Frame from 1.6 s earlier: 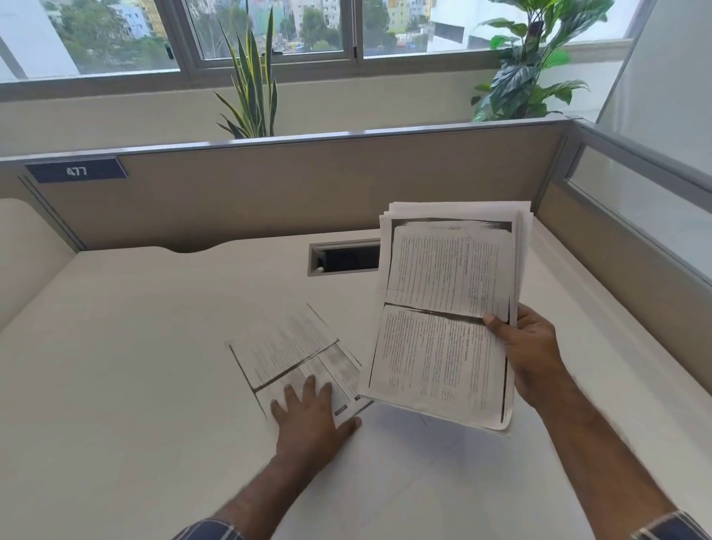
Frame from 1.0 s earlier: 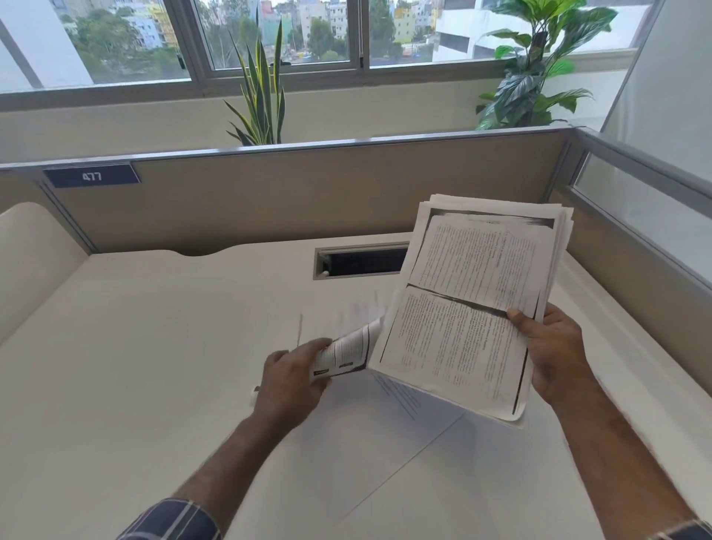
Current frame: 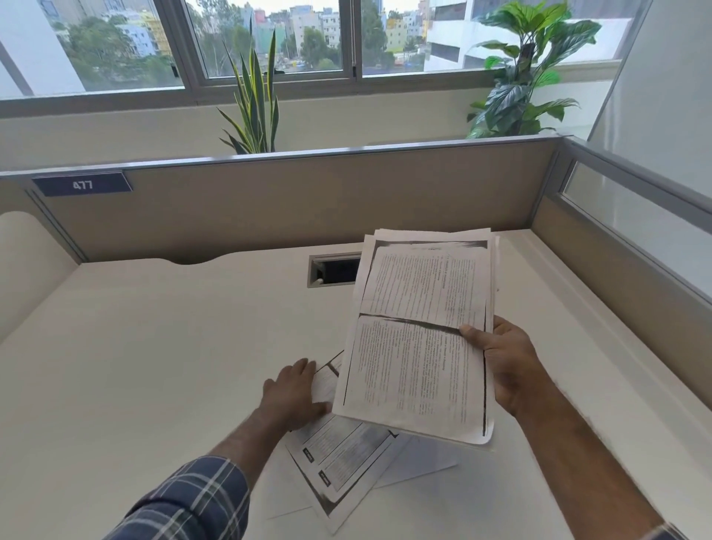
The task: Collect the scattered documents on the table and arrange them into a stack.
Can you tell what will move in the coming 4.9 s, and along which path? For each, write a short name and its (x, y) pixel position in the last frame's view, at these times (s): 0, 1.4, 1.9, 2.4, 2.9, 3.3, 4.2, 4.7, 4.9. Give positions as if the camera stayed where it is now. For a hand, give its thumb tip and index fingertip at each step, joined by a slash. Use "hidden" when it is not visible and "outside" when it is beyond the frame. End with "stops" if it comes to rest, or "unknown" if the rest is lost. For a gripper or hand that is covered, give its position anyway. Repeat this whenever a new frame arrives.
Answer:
stack of printed documents: (421, 332) (392, 350) (382, 341) (388, 400) (375, 358) (328, 340) (355, 401) (361, 360) (365, 325)
printed sheet with black borders: (345, 445) (310, 424) hidden hidden hidden hidden hidden hidden hidden
left hand: (330, 403)/(312, 359) (327, 384)/(342, 369) (332, 360)/(324, 322) (337, 357)/(336, 339) (317, 326)/(328, 330) (258, 320)/(264, 307) (272, 415)/(281, 411) (281, 367)/(285, 352) (289, 358)/(288, 342)
right hand: (462, 330)/(458, 319) (434, 345)/(430, 324) (421, 343)/(419, 321) (425, 347)/(425, 330) (413, 349)/(421, 328) (415, 374)/(399, 375) (411, 425)/(403, 399) (430, 364)/(420, 336) (434, 345)/(435, 326)

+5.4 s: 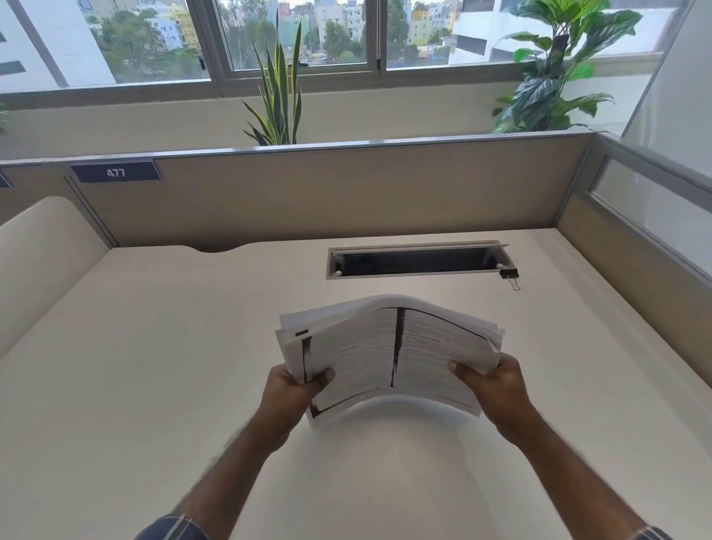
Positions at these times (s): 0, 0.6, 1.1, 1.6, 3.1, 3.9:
stack of printed documents: (395, 352) (396, 362) (388, 342) (382, 356) (400, 333) (378, 357)
left hand: (336, 374)/(332, 359) (338, 374)/(337, 358) (332, 383)/(328, 402) (326, 396)/(317, 426) (322, 282)/(262, 221) (345, 344)/(353, 347)
right hand: (451, 363)/(455, 352) (441, 373)/(442, 362) (443, 394)/(454, 418) (434, 414)/(443, 436) (440, 329)/(430, 314) (413, 367)/(417, 383)

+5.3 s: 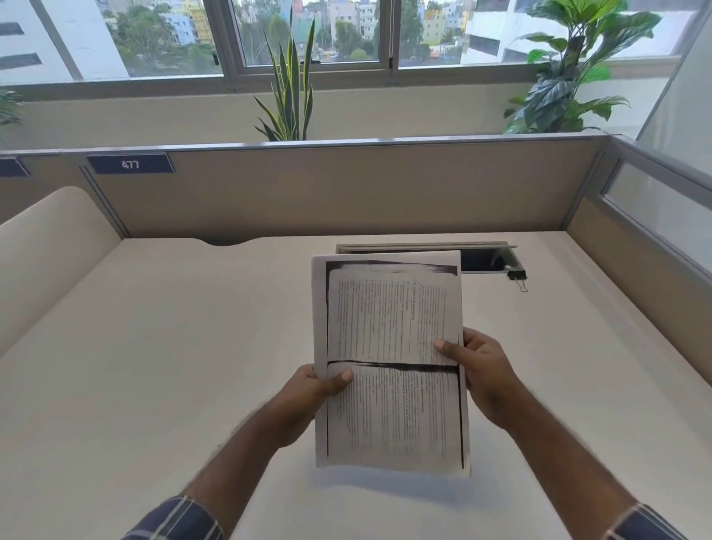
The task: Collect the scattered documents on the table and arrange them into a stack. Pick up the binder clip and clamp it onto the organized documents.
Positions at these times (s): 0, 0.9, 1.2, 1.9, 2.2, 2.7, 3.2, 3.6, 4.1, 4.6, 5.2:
stack of printed documents: (392, 365) (396, 397) (388, 399) (389, 382) (388, 381) (389, 401) (391, 434) (391, 437) stops
black binder clip: (517, 276) (517, 276) (517, 276) (501, 270) (494, 268) (467, 307) (427, 372) (412, 392) (398, 384) (383, 384) (363, 381)
left hand: (351, 373)/(363, 371) (346, 345)/(355, 349) (343, 347)/(351, 350) (351, 331)/(359, 333) (353, 330)/(361, 333) (348, 347)/(354, 352) (340, 380)/(347, 382) (347, 379)/(333, 378) (386, 413)/(392, 410) (381, 416)/(387, 419) (378, 412)/(383, 412)
right hand: (440, 342)/(430, 334) (432, 367)/(425, 365) (445, 343)/(452, 343) (501, 283)/(512, 268) (499, 284)/(495, 278) (460, 314)/(456, 311) (411, 359)/(414, 355) (400, 371)/(406, 379) (390, 365)/(394, 376) (384, 370)/(383, 386) (378, 405)/(373, 409)

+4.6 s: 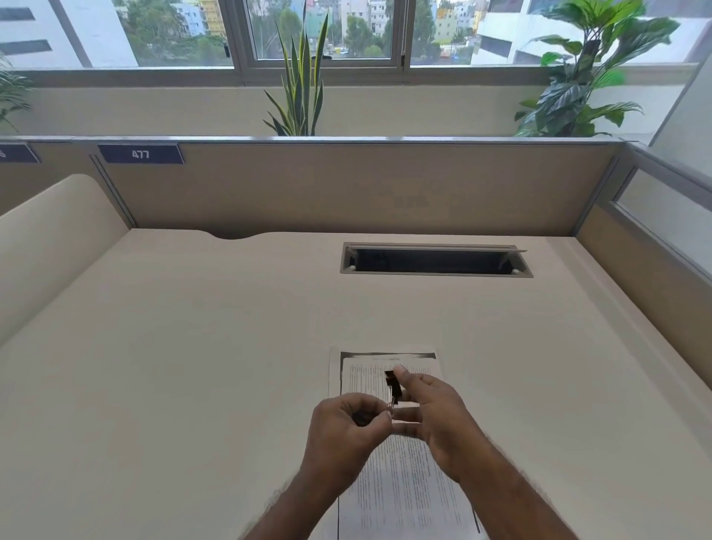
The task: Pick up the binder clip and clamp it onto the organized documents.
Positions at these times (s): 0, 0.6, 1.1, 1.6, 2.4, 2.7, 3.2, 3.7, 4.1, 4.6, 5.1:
black binder clip: (393, 385) (374, 381) (402, 388) (389, 395) (371, 378) (374, 374) (376, 371) (391, 367) (392, 366) (384, 369) (374, 326)
left hand: (389, 417)/(396, 420) (387, 413)/(392, 413) (367, 397)/(378, 404) (371, 390)/(377, 392) (361, 378)/(366, 374) (365, 372)/(370, 369) (369, 371)/(373, 367) (341, 380)/(321, 374) (352, 374)/(348, 385) (340, 347)/(347, 352) (338, 347)/(345, 347)
right hand: (393, 371)/(391, 387) (386, 406)/(381, 410) (424, 380)/(412, 384) (404, 386)/(396, 388) (382, 373)/(375, 378) (385, 367)/(377, 371) (387, 368)/(382, 368) (400, 367)/(392, 369) (405, 367)/(394, 369) (394, 366)/(390, 368) (376, 319)/(374, 317)

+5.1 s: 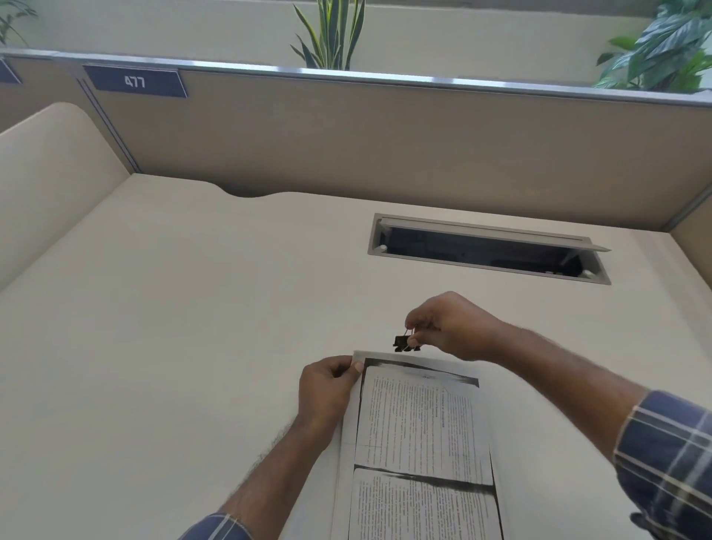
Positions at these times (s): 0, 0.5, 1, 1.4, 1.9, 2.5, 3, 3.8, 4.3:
stack of printed documents: (421, 472) (420, 468) (418, 468) (409, 463) (410, 463) (410, 435) (429, 400) (331, 286) (307, 248)
black binder clip: (406, 343) (381, 355) (378, 356) (372, 352) (366, 339) (351, 294) (381, 279) (300, 187) (293, 184)
left hand: (358, 361)/(366, 363) (360, 361)/(366, 361) (360, 360)/(364, 359) (350, 354)/(356, 361) (341, 342)/(350, 351) (324, 302)/(340, 309) (344, 422)/(368, 428) (263, 287)/(278, 293) (261, 241)/(267, 250)
right hand: (410, 333)/(406, 328) (384, 345)/(384, 342) (381, 348)/(378, 339) (402, 348)/(409, 315) (458, 434)/(453, 410) (472, 469)/(458, 450) (486, 438)/(474, 425) (391, 327)/(381, 321) (352, 279)/(342, 279)

